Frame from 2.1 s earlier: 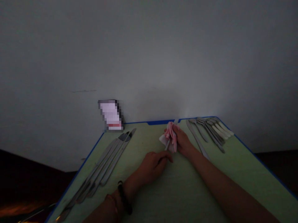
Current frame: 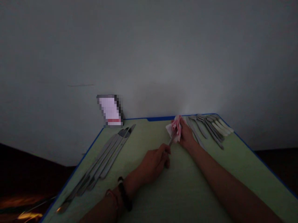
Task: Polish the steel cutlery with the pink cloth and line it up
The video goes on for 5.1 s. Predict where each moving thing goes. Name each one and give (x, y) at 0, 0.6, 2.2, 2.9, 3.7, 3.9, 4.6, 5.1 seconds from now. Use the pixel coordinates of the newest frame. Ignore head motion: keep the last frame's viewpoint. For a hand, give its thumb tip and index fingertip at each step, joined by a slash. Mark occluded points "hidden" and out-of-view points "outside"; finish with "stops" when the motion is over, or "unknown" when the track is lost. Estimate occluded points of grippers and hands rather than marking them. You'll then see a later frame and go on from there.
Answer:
steel table knife: (171, 141) (162, 128) (190, 139) (194, 138) stops
left hand: (168, 155)/(172, 157) (160, 146)/(164, 145) (162, 143)/(160, 135) stops

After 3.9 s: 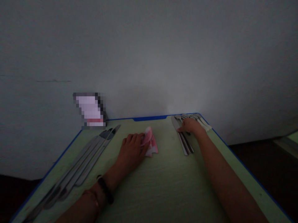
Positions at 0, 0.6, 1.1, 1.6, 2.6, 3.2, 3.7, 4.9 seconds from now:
pink and white striped cloth: (150, 142) (150, 142) (150, 141) (150, 141) (151, 142) (136, 144) (152, 127) (156, 122)
steel table knife: (99, 153) (99, 153) (99, 153) (99, 153) (99, 153) (99, 148) (115, 146) (133, 150)
left hand: (147, 143)/(145, 137) (148, 144)/(146, 137) (148, 143)/(145, 137) (148, 143)/(146, 137) (148, 145)/(146, 138) (117, 142)/(116, 139) (131, 148)/(137, 141) (135, 150)/(134, 154)
right hand: (178, 130)/(183, 128) (178, 127)/(183, 124) (179, 127)/(183, 125) (176, 127)/(180, 126) (175, 134)/(176, 132) (142, 140)/(146, 127) (157, 126)/(159, 122) (161, 120)/(158, 119)

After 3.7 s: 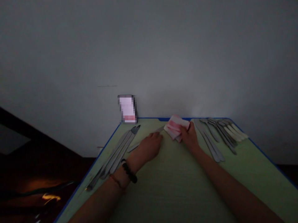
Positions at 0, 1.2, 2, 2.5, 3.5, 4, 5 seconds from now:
pink and white striped cloth: (176, 128) (180, 123) (175, 127) (168, 131) (172, 131) (173, 131) (170, 135)
steel table knife: (146, 140) (160, 147) (161, 131) (159, 131) (160, 134) stops
left hand: (157, 144)/(163, 139) (161, 147)/(159, 151) (163, 133)/(162, 137) (162, 133)/(161, 136) (163, 135)/(166, 138) (163, 134)/(164, 134) (163, 135)/(166, 136)
right hand: (181, 127)/(183, 124) (187, 122)/(183, 120) (181, 128)/(181, 118) (174, 137)/(171, 128) (181, 130)/(179, 122) (185, 129)/(185, 117) (174, 138)/(169, 124)

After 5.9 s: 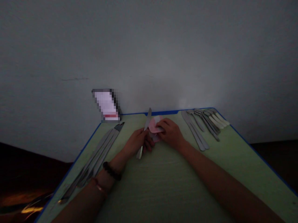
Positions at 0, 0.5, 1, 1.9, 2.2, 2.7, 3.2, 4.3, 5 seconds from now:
pink and white striped cloth: (156, 128) (156, 129) (158, 129) (158, 138) (159, 139) (157, 138) (160, 127) (158, 123) (154, 126)
steel table knife: (144, 133) (145, 130) (141, 129) (141, 130) (142, 130) (142, 130) (144, 129) (153, 136) (156, 122)
left hand: (150, 131)/(152, 134) (150, 129)/(153, 127) (146, 127)/(146, 132) (151, 130)/(146, 136) (153, 130)/(147, 136) (153, 131)/(148, 134) (149, 129)/(152, 133) (157, 134)/(158, 141) (157, 135)/(156, 144)
right hand: (160, 131)/(156, 129) (159, 127)/(158, 127) (163, 124)/(163, 120) (164, 130)/(162, 127) (163, 131)/(159, 129) (159, 129)/(161, 122) (160, 126)/(160, 124) (163, 125)/(160, 124) (156, 125)/(156, 126)

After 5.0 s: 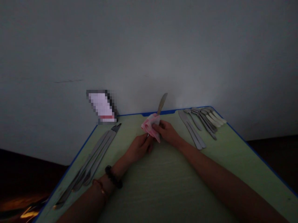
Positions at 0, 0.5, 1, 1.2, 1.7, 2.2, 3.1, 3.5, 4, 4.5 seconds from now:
pink and white striped cloth: (151, 126) (158, 123) (157, 123) (157, 123) (154, 127) (154, 127) stops
right hand: (153, 126)/(153, 127) (160, 120)/(158, 122) (160, 119)/(157, 122) (157, 122)/(156, 122) (152, 130)/(153, 127) (152, 131)/(153, 126) (151, 132)/(151, 127) stops

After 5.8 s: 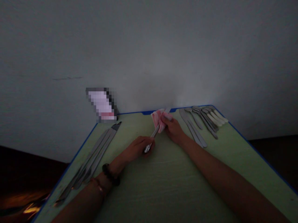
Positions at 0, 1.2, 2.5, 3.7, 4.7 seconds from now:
pink and white striped cloth: (160, 120) (154, 125) (174, 110) hidden (161, 120)
steel table knife: (157, 129) (156, 126) (165, 126) (158, 132) (156, 128)
left hand: (154, 137)/(151, 151) (157, 136)/(152, 150) (159, 141)/(154, 154) (149, 149)/(154, 142) (148, 142)/(149, 144)
right hand: (161, 117)/(160, 120) (155, 123)/(155, 127) (178, 103)/(173, 114) unknown

